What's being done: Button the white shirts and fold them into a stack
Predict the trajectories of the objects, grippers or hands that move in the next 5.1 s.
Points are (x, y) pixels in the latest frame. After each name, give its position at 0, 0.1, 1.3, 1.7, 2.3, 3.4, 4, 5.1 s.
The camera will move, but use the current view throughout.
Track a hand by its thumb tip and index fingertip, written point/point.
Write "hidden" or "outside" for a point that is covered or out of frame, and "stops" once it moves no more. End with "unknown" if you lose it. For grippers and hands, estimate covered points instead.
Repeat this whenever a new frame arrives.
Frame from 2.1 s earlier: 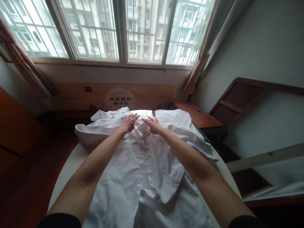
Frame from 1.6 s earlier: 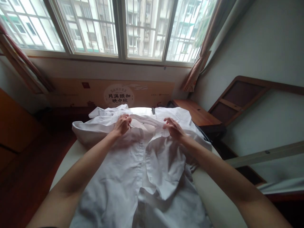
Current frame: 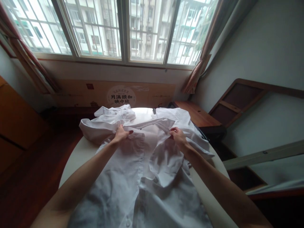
white button-up shirt: (141, 167) (141, 167) (142, 169) (142, 161) (142, 163) (142, 157) (141, 156) (142, 154)
right hand: (170, 132)/(170, 132) (172, 130)/(172, 129) (173, 122)/(175, 123) (159, 109)/(159, 108) (146, 131)/(146, 127) (161, 124)/(154, 119) (158, 120)/(159, 120) (152, 190)/(146, 166)

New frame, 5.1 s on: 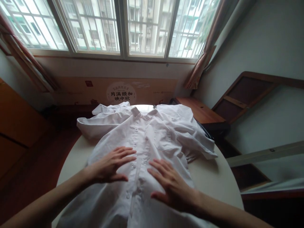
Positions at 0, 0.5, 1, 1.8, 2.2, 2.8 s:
white button-up shirt: (141, 155) (141, 161) (143, 164) (144, 163) (145, 163) (145, 161)
left hand: (128, 179)/(139, 158) (126, 215)/(139, 203) (125, 214)/(140, 203) outside/(152, 210) outside/(150, 205) outside/(151, 215)
right hand: (151, 193)/(145, 167) (155, 216)/(146, 222) outside/(152, 226) (162, 225)/outside outside/(163, 227) outside

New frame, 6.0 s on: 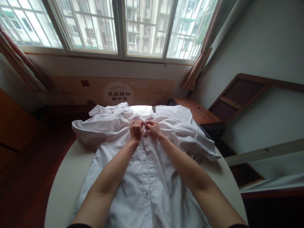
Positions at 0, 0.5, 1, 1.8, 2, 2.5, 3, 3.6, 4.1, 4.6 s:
white button-up shirt: (147, 160) (147, 160) (147, 161) (147, 160) (147, 161) (146, 165) stops
left hand: (143, 124)/(144, 125) (142, 124)/(144, 124) (140, 124)/(141, 122) (141, 125)/(144, 123) (142, 128)/(144, 123) (140, 136)/(142, 133) (142, 141)/(142, 142) stops
right hand: (147, 125)/(144, 124) (144, 125)/(142, 125) (142, 125)/(140, 125) (145, 129)/(145, 124) (145, 132)/(147, 126) (149, 133)/(148, 130) (144, 142)/(146, 141) (145, 141)/(147, 139) (149, 137)/(145, 137) (149, 138)/(150, 134)

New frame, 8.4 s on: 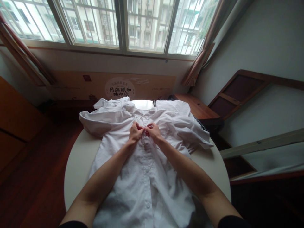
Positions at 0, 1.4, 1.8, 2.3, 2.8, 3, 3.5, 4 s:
right hand: (144, 128)/(147, 126) (145, 129)/(146, 127) (145, 131)/(143, 132) (145, 129)/(145, 129) (144, 130)/(143, 130) (144, 129)/(144, 129) (145, 129)/(149, 126) (149, 136)/(152, 127)

